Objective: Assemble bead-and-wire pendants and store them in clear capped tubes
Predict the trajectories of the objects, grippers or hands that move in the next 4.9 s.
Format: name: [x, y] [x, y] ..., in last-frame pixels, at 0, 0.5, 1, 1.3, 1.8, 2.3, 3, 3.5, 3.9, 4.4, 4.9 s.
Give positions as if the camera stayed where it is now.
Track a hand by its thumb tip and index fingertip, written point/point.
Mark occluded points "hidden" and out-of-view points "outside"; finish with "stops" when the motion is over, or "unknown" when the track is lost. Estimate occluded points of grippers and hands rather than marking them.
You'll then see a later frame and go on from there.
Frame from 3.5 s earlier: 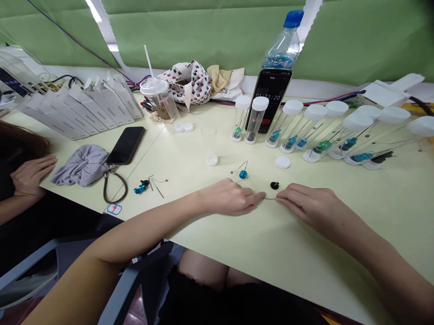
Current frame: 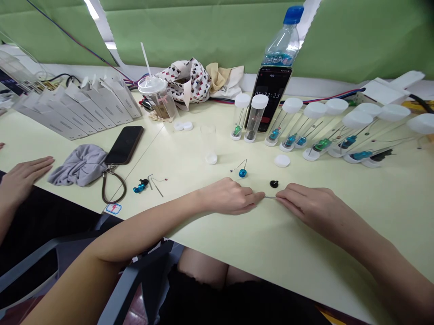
blue bead with bent wire: [242, 172] [242, 172] [242, 172] [242, 172] [242, 172] [242, 173] [249, 173] [249, 174] [253, 180] [259, 185] [260, 187]
thin metal wire pin: [271, 197] [271, 197] [269, 199] [271, 193] [276, 191] [275, 193] [275, 194] [276, 191] [276, 188] [274, 188] [273, 191]
left hand: [256, 204]/[264, 195] [255, 204]/[263, 194] [256, 204]/[263, 194] [253, 206]/[267, 192] [232, 153]/[244, 149] [240, 177]/[252, 168] [254, 182]/[256, 173] [257, 184]/[264, 173] [260, 188]/[269, 176] [262, 191]/[264, 184] [263, 196]/[262, 187]

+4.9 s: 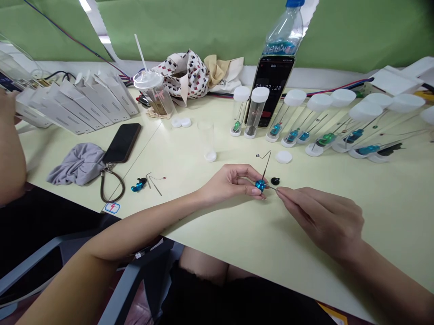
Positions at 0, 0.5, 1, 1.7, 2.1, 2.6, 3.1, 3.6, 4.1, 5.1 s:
blue bead with bent wire: [260, 185] [259, 187] [256, 188] [256, 188] [257, 185] [258, 188] [257, 190] [257, 191] [258, 192] [253, 195]
thin metal wire pin: [273, 189] [272, 190] [269, 192] [268, 194] [270, 190] [271, 190] [269, 193] [269, 194] [270, 194] [266, 202]
left hand: [263, 195]/[262, 185] [263, 197]/[260, 188] [261, 197]/[259, 189] [259, 196]/[261, 189] [264, 193]/[262, 186] [267, 196]/[262, 189] [261, 199]/[260, 193] [261, 199]/[261, 193] [266, 200]/[261, 194] [264, 205]/[265, 203]
right hand: [284, 199]/[282, 195] [291, 200]/[278, 197] [280, 198]/[275, 200] [272, 197]/[272, 205] [275, 196]/[276, 201] [288, 202]/[275, 200] [287, 204]/[273, 201] [278, 198]/[274, 201] [282, 204]/[275, 200] [266, 198]/[274, 211]

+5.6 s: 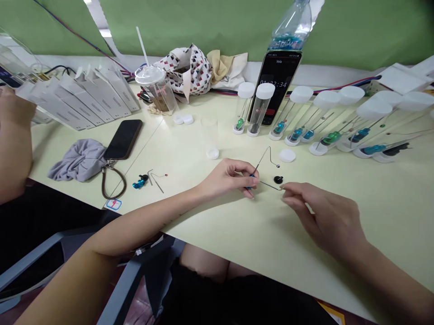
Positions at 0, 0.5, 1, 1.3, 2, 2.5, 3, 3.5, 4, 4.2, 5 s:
left hand: [264, 185]/[260, 185] [268, 190]/[262, 190] [267, 185]/[262, 185] [267, 191]/[264, 184] [264, 185]/[261, 184] [268, 191]/[265, 189] [267, 189]/[263, 187] [267, 194]/[263, 188] [265, 190]/[264, 189] [264, 184]/[261, 184] [264, 188]/[262, 185]
right hand: [287, 195]/[282, 194] [283, 189]/[281, 209] [297, 202]/[278, 195] [295, 197]/[282, 191] [279, 194]/[278, 183] [284, 190]/[278, 193] [296, 200]/[278, 195] [296, 202]/[278, 193] [282, 195]/[274, 190] [282, 198]/[272, 183] [292, 206]/[273, 190]

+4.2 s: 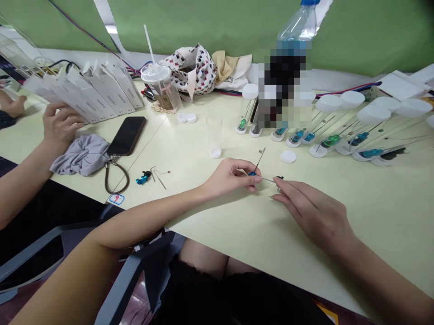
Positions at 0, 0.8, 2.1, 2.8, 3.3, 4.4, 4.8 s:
left hand: [265, 182]/[263, 182] [266, 186]/[264, 183] [268, 187]/[264, 187] [268, 194]/[264, 190] [267, 184]/[264, 184] [265, 191]/[264, 184] [265, 192]/[264, 186]
right hand: [282, 197]/[273, 182] [292, 205]/[274, 189] [285, 200]/[276, 194] [293, 200]/[277, 193] [290, 199]/[272, 187] [289, 203]/[271, 187] [287, 199]/[270, 192]

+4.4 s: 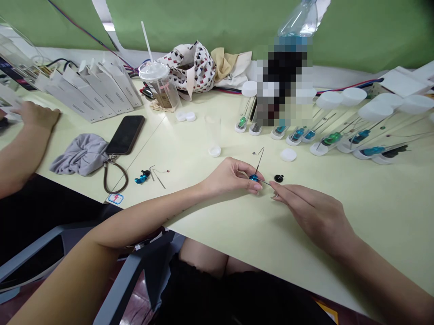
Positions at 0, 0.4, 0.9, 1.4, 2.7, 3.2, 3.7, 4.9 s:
right hand: [289, 202]/[271, 186] [287, 197]/[270, 191] [280, 194]/[277, 202] [293, 198]/[277, 192] [287, 201]/[272, 192] [286, 202]/[271, 194] [280, 195]/[272, 189] [276, 194]/[271, 195]

